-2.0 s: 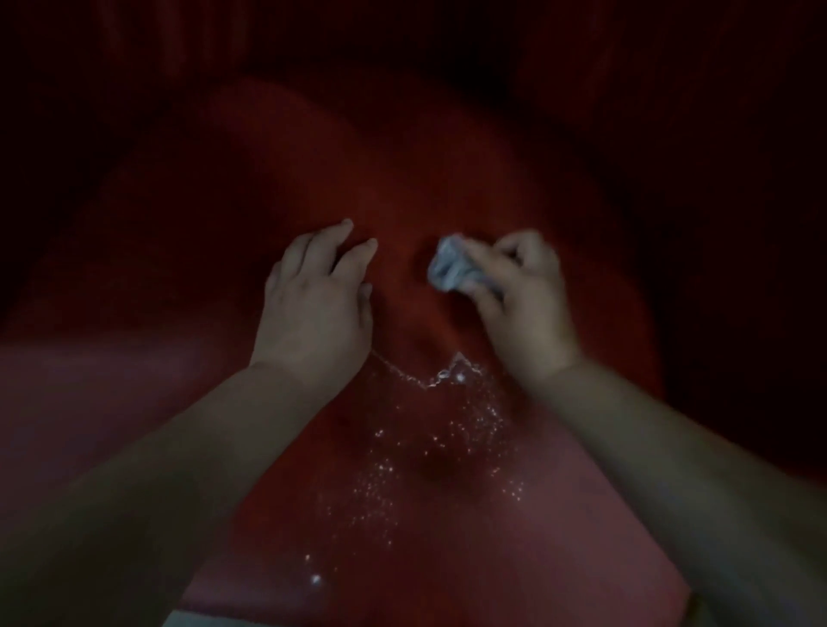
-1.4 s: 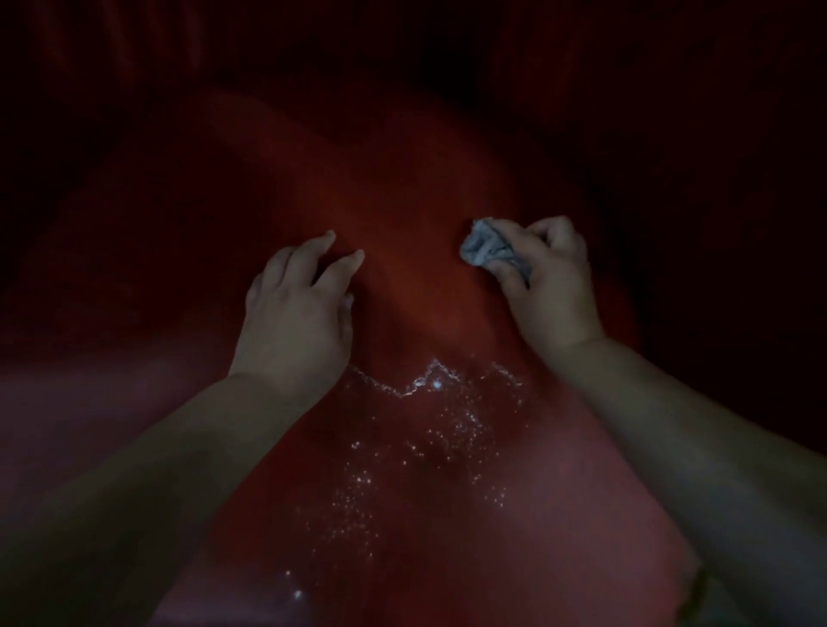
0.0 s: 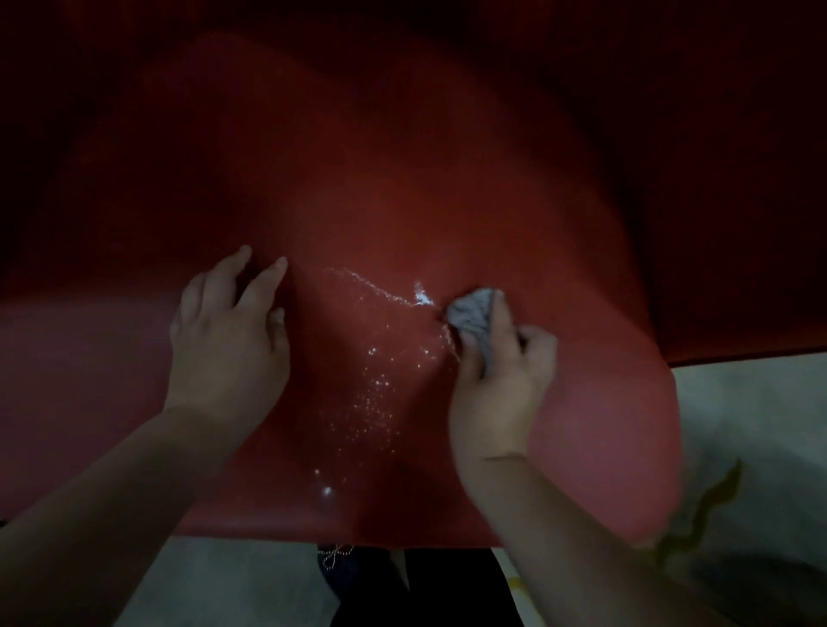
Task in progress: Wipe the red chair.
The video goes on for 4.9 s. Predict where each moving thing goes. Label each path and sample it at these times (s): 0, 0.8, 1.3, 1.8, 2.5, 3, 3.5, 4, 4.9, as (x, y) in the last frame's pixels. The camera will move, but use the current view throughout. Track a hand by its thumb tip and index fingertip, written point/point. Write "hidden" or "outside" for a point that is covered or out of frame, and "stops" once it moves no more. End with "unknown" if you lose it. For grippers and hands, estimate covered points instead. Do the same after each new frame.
crumpled gray cloth: (473, 319) (463, 265) (366, 285) (325, 322) (399, 334) (350, 388) (286, 425) (289, 385) (303, 439)
left hand: (272, 313)/(275, 262) (262, 327)/(264, 277) (249, 355)/(248, 301) (254, 366)/(251, 313) (234, 399)/(211, 346) (217, 447)/(196, 393) (220, 462)/(188, 405) (228, 478)/(178, 422) (232, 495)/(179, 439)
right hand: (470, 338)/(503, 294) (454, 277)/(490, 238) (371, 302)/(379, 250) (337, 337)/(322, 283) (411, 353)/(406, 297) (360, 410)/(356, 353) (305, 437)/(277, 387) (308, 397)/(282, 347) (319, 445)/(290, 403)

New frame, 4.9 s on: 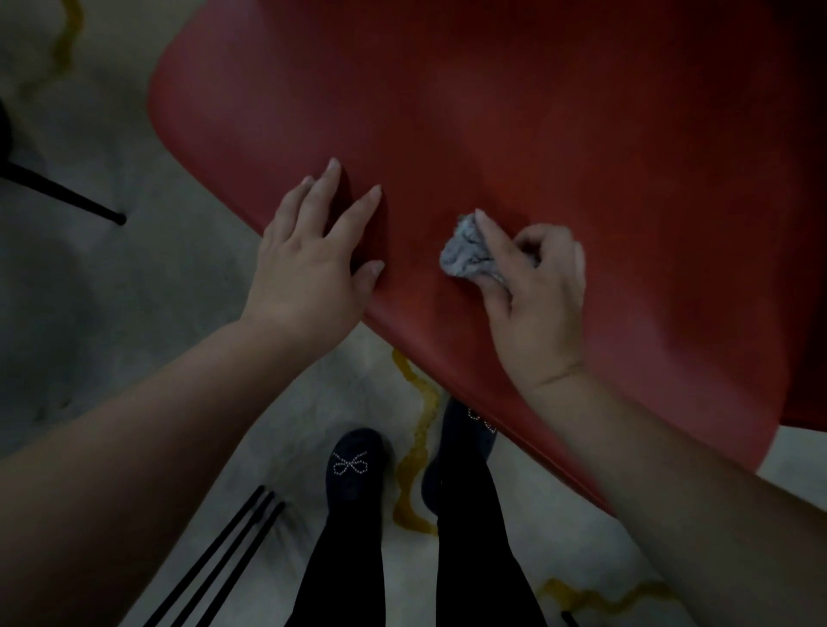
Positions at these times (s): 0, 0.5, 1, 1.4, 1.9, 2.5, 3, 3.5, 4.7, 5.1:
crumpled gray cloth: (468, 252) (506, 223) (567, 168) (568, 110) (486, 313) (464, 299) (576, 146) (444, 237) (647, 164) outside
left hand: (377, 260)/(369, 183) (378, 259)/(371, 187) (405, 196)/(402, 134) (417, 169)/(418, 105) (378, 244)/(367, 172) (343, 235)/(335, 165) (373, 223)/(364, 154) (322, 205)/(311, 139) (394, 222)/(393, 138) (486, 63)/outside
right hand: (476, 267)/(484, 212) (502, 240)/(523, 181) (562, 192)/(595, 134) (561, 130)/(589, 70) (497, 324)/(493, 274) (469, 316)/(470, 261) (574, 155)/(602, 104) (455, 250)/(438, 195) (634, 179)/(659, 105) outside

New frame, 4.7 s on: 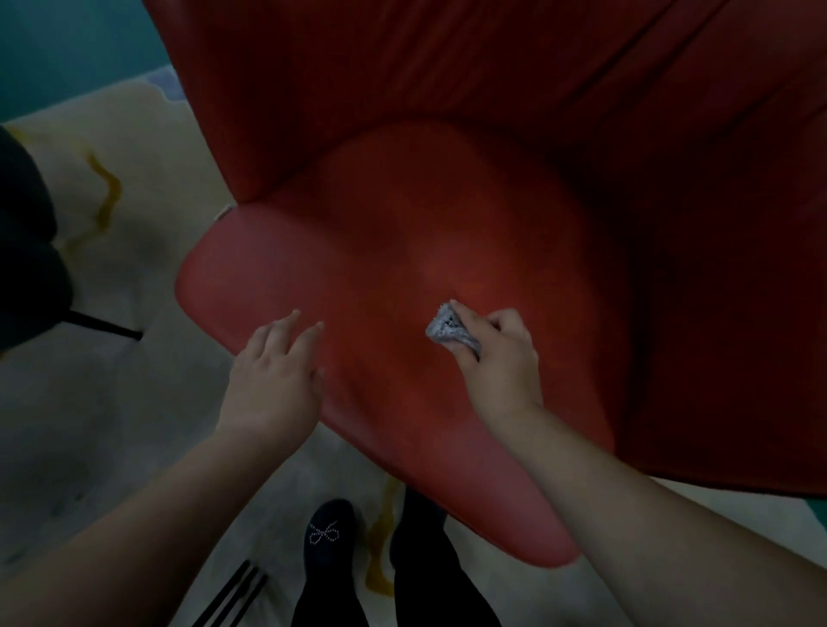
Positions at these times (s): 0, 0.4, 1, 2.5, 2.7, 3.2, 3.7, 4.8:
crumpled gray cloth: (451, 328) (536, 302) (412, 130) outside outside outside outside outside
left hand: (315, 369)/(315, 320) (312, 351)/(304, 286) (92, 116)/(100, 37) outside outside outside outside outside
right hand: (444, 337)/(454, 298) (524, 308)/(544, 265) (397, 118)/(438, 94) outside outside outside outside outside

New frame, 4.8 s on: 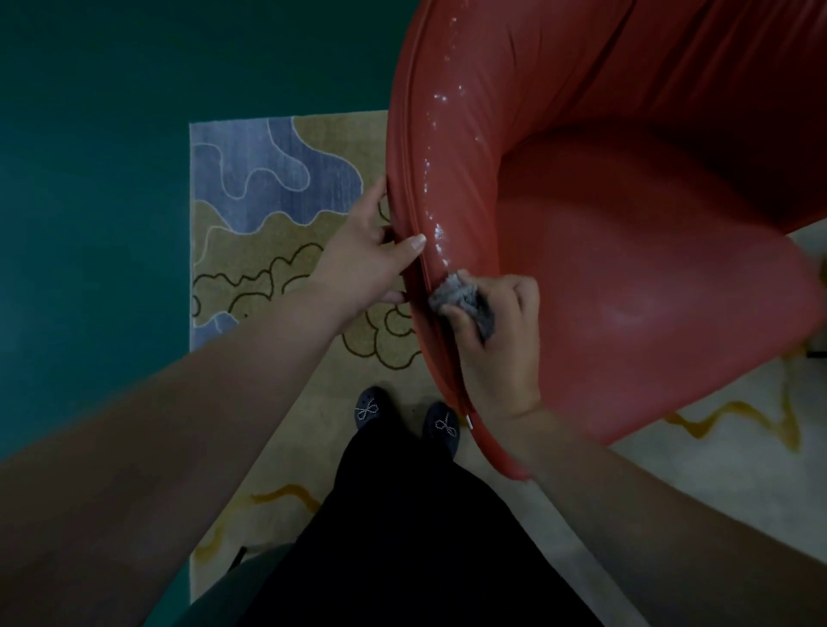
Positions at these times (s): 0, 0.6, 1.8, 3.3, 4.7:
crumpled gray cloth: (461, 299) (445, 243) (435, 148) (462, 123) (434, 68)
left hand: (425, 235)/(389, 166) (402, 158)/(383, 100) (407, 94)/(400, 28) (403, 40)/(408, 7) (397, 50)/(411, 13)
right hand: (447, 304)/(462, 274) (433, 252)/(448, 221) (422, 156)/(439, 140) (453, 123)/(465, 103) (438, 72)/(431, 28)

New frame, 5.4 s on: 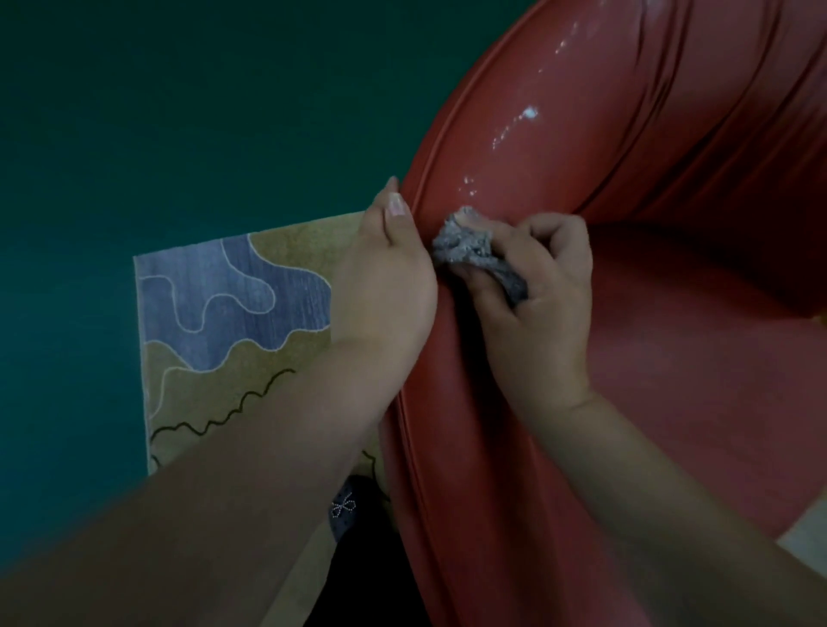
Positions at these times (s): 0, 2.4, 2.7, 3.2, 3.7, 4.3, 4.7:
crumpled gray cloth: (470, 248) (550, 77) (547, 69) (552, 71) (540, 101) (535, 127) (570, 126)
left hand: (387, 192)/(392, 171) (463, 234)/(395, 156) (462, 223)/(393, 147) (466, 226)/(394, 150) (472, 226)/(398, 151) (468, 218)/(401, 147) (480, 94)/(473, 41)
right hand: (459, 254)/(466, 212) (531, 93)/(556, 69) (532, 83)/(560, 53) (537, 89)/(564, 52) (523, 116)/(550, 75) (519, 140)/(548, 104) (555, 125)/(585, 108)

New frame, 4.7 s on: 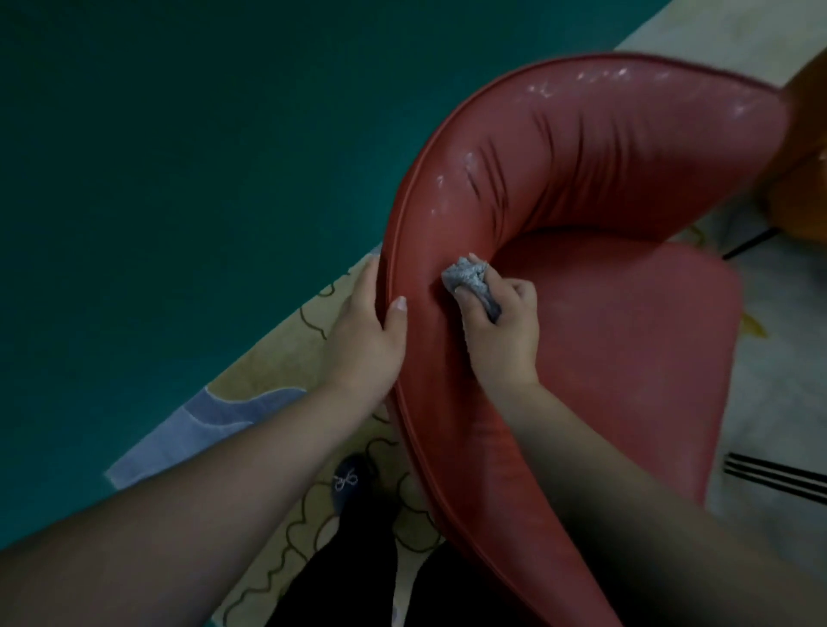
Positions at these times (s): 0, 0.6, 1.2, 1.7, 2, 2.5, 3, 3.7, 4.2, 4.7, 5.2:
crumpled gray cloth: (468, 281) (458, 171) (430, 195) (441, 196) (500, 210) (510, 185) (483, 166) (479, 208) (492, 196) (475, 125) (468, 109)
left hand: (401, 295)/(372, 252) (403, 177)/(409, 154) (401, 178)/(411, 153) (403, 177)/(411, 153) (447, 169)/(416, 144) (445, 192)/(418, 139) (435, 178)/(417, 140) (436, 176)/(416, 140) (436, 175)/(417, 140) (419, 158)/(419, 139) (420, 157)/(421, 136)
right hand: (459, 287)/(470, 262) (451, 184)/(470, 145) (437, 214)/(448, 162) (444, 210)/(464, 162) (488, 214)/(506, 202) (499, 190)/(524, 166) (478, 173)/(503, 138) (468, 209)/(483, 191) (479, 198)/(489, 192) (468, 130)/(483, 109) (459, 113)/(468, 94)

